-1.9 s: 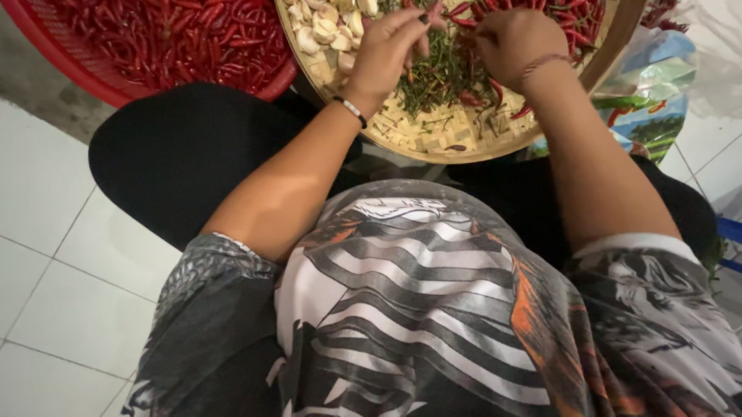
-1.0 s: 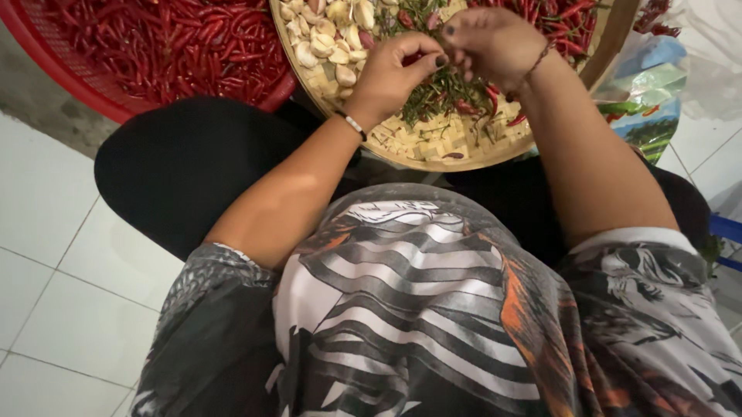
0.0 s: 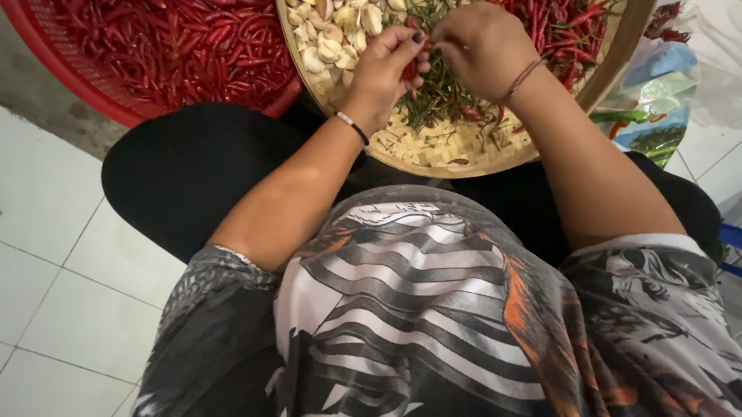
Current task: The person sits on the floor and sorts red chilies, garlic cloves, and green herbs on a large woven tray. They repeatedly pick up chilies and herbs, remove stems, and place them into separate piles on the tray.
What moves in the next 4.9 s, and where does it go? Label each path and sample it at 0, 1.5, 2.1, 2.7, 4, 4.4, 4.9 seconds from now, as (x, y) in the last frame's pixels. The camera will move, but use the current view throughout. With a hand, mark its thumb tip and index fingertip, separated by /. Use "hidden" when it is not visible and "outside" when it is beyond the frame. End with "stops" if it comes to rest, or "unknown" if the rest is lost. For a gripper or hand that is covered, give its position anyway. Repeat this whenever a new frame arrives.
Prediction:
handful of red chilies: (412, 64) (407, 63) (417, 65) (410, 79) (399, 62) (394, 61) hidden
left hand: (419, 39)/(425, 42) (400, 37)/(412, 44) (436, 67)/(439, 62) (418, 58)/(426, 54) (400, 30)/(403, 32) (395, 23)/(404, 29) unknown
right hand: (443, 43)/(444, 41) (481, 55)/(472, 47) (465, 57)/(456, 52) (485, 54)/(481, 51) (492, 36)/(493, 31) (477, 35)/(482, 30) unknown

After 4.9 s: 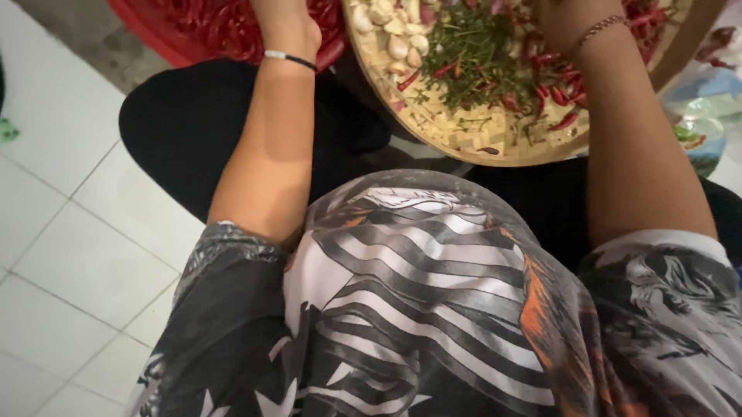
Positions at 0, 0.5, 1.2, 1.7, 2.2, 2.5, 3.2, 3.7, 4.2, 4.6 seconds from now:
handful of red chilies: hidden hidden outside (466, 5) (465, 23) (464, 35) (443, 23) (434, 8) (440, 33) (462, 27)

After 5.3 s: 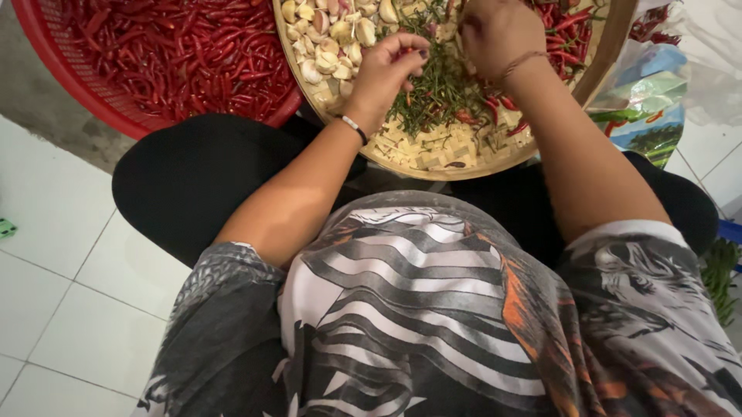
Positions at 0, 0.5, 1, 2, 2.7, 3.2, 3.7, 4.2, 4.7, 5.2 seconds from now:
handful of red chilies: (406, 54) (411, 72) (407, 64) hidden hidden hidden hidden hidden hidden hidden
handful of red chilies: hidden hidden hidden hidden (421, 58) (416, 89) (427, 84) (410, 60) (415, 66) (414, 76)
left hand: (421, 55)/(428, 48) (421, 53)/(430, 54) (433, 69)/(433, 62) (344, 17)/(329, 25) (420, 53)/(424, 43) (443, 95)/(443, 81) (445, 87)/(447, 82) (417, 47)/(420, 44) (439, 56)/(442, 41) (420, 38)/(425, 45)
right hand: (471, 26)/(467, 25) (463, 33)/(464, 28) (455, 48)/(455, 49) (474, 35)/(477, 30) (476, 53)/(482, 46) (478, 87)/(482, 80) (464, 69)/(465, 75) (494, 48)/(504, 43) (478, 44)/(475, 41) (490, 43)/(488, 33)

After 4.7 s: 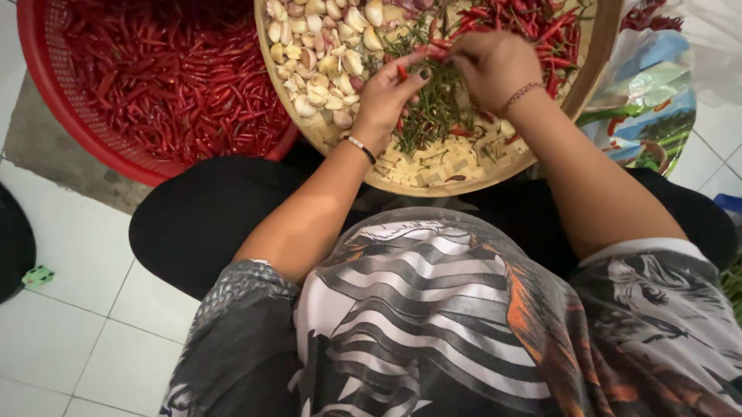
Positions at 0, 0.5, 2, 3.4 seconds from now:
handful of red chilies: (401, 87) (401, 96) (401, 103) hidden
left hand: (422, 75)/(424, 61) (402, 61)/(407, 66) (407, 62)/(407, 61) (398, 51)/(404, 45)
right hand: (457, 60)/(454, 57) (470, 56)/(467, 48) (415, 68)/(417, 58) (413, 64)/(414, 53)

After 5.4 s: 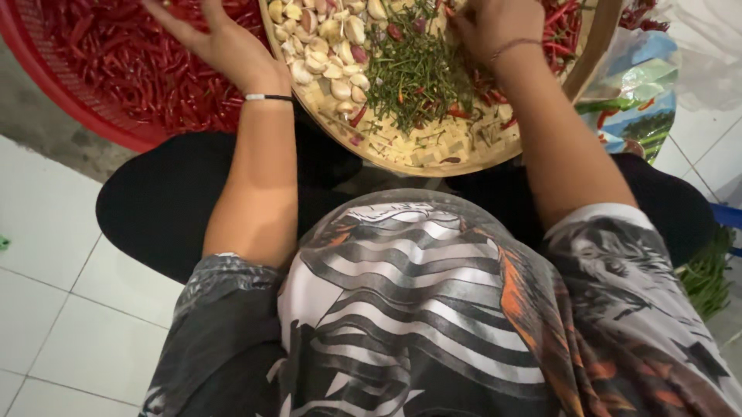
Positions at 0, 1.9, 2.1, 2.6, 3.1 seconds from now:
handful of red chilies: hidden (397, 39) (390, 32) (392, 30) (420, 41)
left hand: outside (391, 30)/(393, 23) (387, 30)/(389, 18) (378, 26)/(387, 14) (417, 54)/(409, 37)
right hand: (461, 21)/(473, 16) (487, 4)/(481, 5) (471, 21)/(462, 20) (479, 8)/(469, 2) (442, 14)/(438, 0)

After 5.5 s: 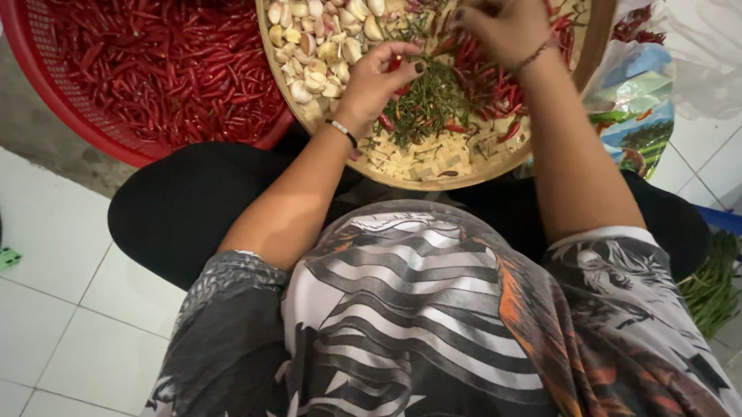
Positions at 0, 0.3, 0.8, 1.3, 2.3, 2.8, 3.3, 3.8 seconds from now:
handful of red chilies: (394, 65) (391, 70) (225, 41) hidden hidden hidden hidden hidden
red chili: hidden hidden hidden hidden hidden (401, 38) (376, 31) (380, 43)
left hand: (418, 67)/(416, 55) (413, 71)/(415, 69) (189, 16)/(186, 4) (375, 35)/(369, 12) (400, 60)/(404, 47) (407, 51)/(411, 46) (384, 42)/(387, 41) (401, 50)/(403, 35)
right hand: (462, 17)/(466, 16) (412, 45)/(415, 54) unknown

